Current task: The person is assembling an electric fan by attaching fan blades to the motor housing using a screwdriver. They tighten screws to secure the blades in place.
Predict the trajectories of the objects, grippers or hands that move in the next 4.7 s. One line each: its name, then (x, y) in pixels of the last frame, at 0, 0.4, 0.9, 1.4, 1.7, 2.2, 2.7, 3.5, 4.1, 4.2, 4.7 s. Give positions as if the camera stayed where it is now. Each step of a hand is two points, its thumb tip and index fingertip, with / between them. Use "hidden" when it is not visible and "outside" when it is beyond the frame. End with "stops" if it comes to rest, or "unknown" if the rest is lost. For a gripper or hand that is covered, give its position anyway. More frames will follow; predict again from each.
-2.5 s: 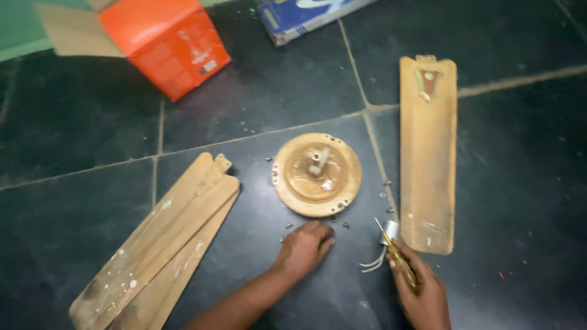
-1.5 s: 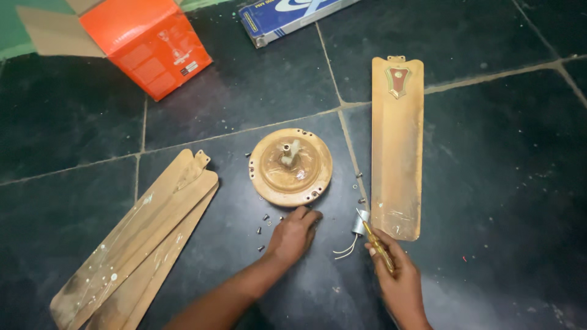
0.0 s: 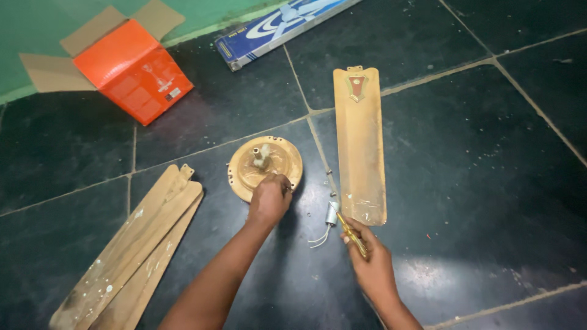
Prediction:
yellow-handled screwdriver: (353, 236) (359, 234) (359, 235) (360, 233) (359, 233) (363, 239) (342, 235) (305, 206) (282, 197) stops
left hand: (288, 191)/(287, 186) (287, 192)/(288, 187) (288, 190)/(289, 187) (286, 192)/(290, 190) (291, 192)/(292, 187) (283, 208)/(279, 195) (289, 210)/(282, 190) (285, 217)/(278, 194) (271, 211)/(273, 194) (268, 208)/(272, 195) (267, 208)/(276, 197)
right hand: (347, 239)/(346, 220) (353, 237)/(352, 218) (353, 237)/(352, 217) (354, 236)/(354, 217) (353, 236)/(353, 216) (360, 243)/(358, 232) (343, 243)/(346, 231) (308, 209)/(315, 193) (282, 200)/(289, 190) stops

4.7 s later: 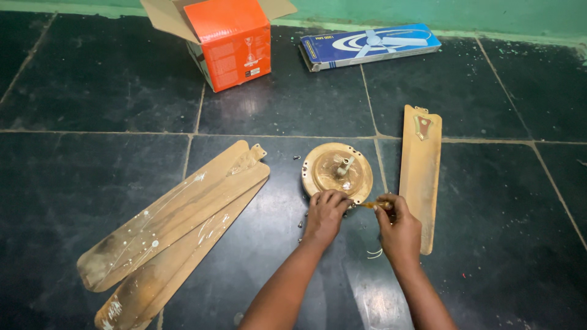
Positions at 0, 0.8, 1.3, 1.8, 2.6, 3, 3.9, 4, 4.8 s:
yellow-handled screwdriver: (375, 204) (373, 206) (374, 204) (373, 200) (369, 201) (378, 193) (378, 202) (378, 202) (378, 195)
left hand: (341, 209)/(352, 202) (341, 210)/(352, 202) (341, 210)/(352, 201) (341, 211)/(343, 197) (372, 212)/(365, 188) (372, 201)/(369, 189) (378, 209)/(370, 192) (376, 209)/(369, 192) (374, 205)/(375, 190)
right hand: (376, 208)/(381, 200) (374, 208)/(379, 199) (375, 206)/(380, 197) (368, 200)/(380, 194) (364, 190)/(386, 203) (370, 191)/(384, 191) (376, 194)/(390, 206) (374, 193)/(388, 208) (378, 196)/(386, 192)

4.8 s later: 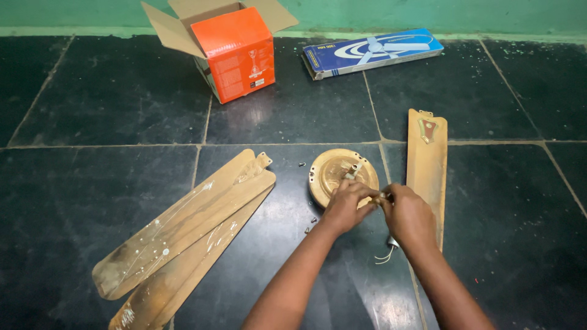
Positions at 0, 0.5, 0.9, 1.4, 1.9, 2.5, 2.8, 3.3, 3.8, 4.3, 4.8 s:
yellow-handled screwdriver: (380, 197) (375, 206) (378, 196) (374, 206) (378, 199) (377, 204) (380, 201) (373, 204) (374, 206) (370, 206) (366, 209)
left hand: (377, 207)/(377, 193) (379, 214)/(371, 196) (377, 207)/(373, 196) (377, 213)/(374, 194) (377, 204)/(376, 192) (380, 207)/(373, 194) (379, 207)/(377, 195) (365, 197)/(368, 174) (349, 190)/(360, 166) (348, 192)/(360, 168) (348, 187)/(355, 164)
right hand: (380, 199)/(388, 194) (372, 194)/(388, 212) (378, 202)/(382, 190) (376, 200)/(391, 206) (379, 203)/(379, 191) (376, 197)/(394, 202) (379, 205)/(380, 196) (378, 200)/(387, 198) (381, 202)/(384, 197) (375, 213)/(375, 211) (377, 214)/(377, 218)

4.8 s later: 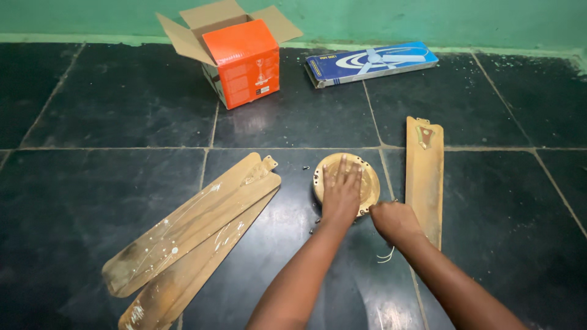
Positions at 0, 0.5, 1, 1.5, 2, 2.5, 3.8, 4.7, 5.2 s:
yellow-handled screwdriver: (370, 210) (371, 214) (372, 218) (374, 221) (374, 225) (373, 228) (406, 249) (438, 254) (445, 252)
left hand: (353, 189)/(360, 166) (363, 197)/(365, 181) (363, 191)/(365, 178) (361, 194)/(365, 178) (361, 192)/(366, 179) (359, 191)/(365, 175) (347, 187)/(352, 172) (360, 206)/(360, 199) (379, 240)/(374, 233)
right hand: (380, 215)/(380, 218) (374, 217)/(378, 222) (378, 219)/(379, 219) (373, 221)/(379, 232) (376, 223)/(371, 229) (374, 224)/(366, 228) (402, 249)/(403, 239) (433, 252)/(432, 240) (447, 255)/(441, 246)

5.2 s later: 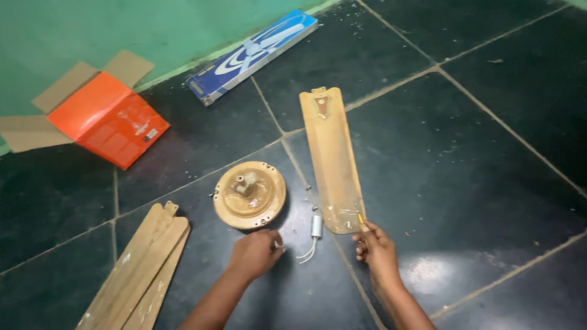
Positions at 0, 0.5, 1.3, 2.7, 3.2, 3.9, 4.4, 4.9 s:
yellow-handled screwdriver: (364, 227) (357, 229) (340, 234) (350, 228) (377, 231) (382, 235) (389, 221) (413, 214)
silver capacitor with wires: (316, 226) (318, 226) (260, 254) hidden (189, 264) stops
tan fan blade with red emblem: (332, 160) (332, 160) (332, 160) (332, 160) (332, 160) (333, 161) (340, 167) (368, 212)
left hand: (282, 250)/(278, 244) (316, 273)/(315, 251) (237, 256)/(246, 248) (199, 254)/(197, 249) (304, 235)/(301, 230) (326, 210)/(321, 211) (311, 205)/(311, 205) (302, 251)/(305, 248)
right hand: (365, 231)/(361, 222) (359, 231)/(355, 224) (342, 237)/(338, 230) (355, 232)/(349, 224) (376, 232)/(377, 222) (376, 228)/(375, 223) (397, 207)/(376, 208) (390, 211)/(387, 214)

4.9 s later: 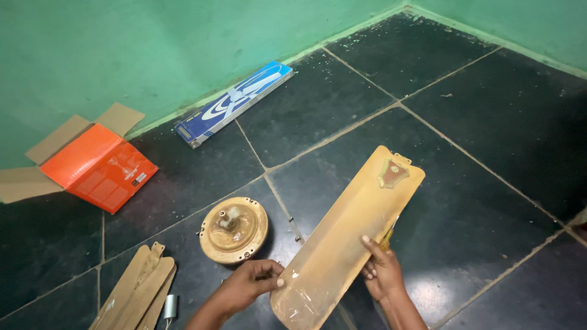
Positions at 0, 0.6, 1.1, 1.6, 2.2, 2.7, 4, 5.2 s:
yellow-handled screwdriver: (387, 238) (358, 254) (339, 274) (320, 293) (328, 274) (329, 282) (289, 246) (231, 206)
tan fan blade with red emblem: (347, 240) (327, 233) (309, 243) (293, 252) (176, 282) outside outside (134, 309)
left hand: (283, 285)/(287, 281) (364, 262)/(331, 198) (361, 258)/(323, 198) (335, 273)/(305, 205) (221, 281)/(183, 227) (167, 311)/(118, 272) (187, 285)/(161, 256) (225, 240)/(206, 238)
right hand: (366, 238)/(364, 241) (339, 265)/(336, 262) (316, 288)/(315, 279) (304, 302)/(303, 283) (314, 280)/(313, 279) (317, 288)/(312, 278) (280, 254)/(277, 247) (234, 212)/(228, 205)

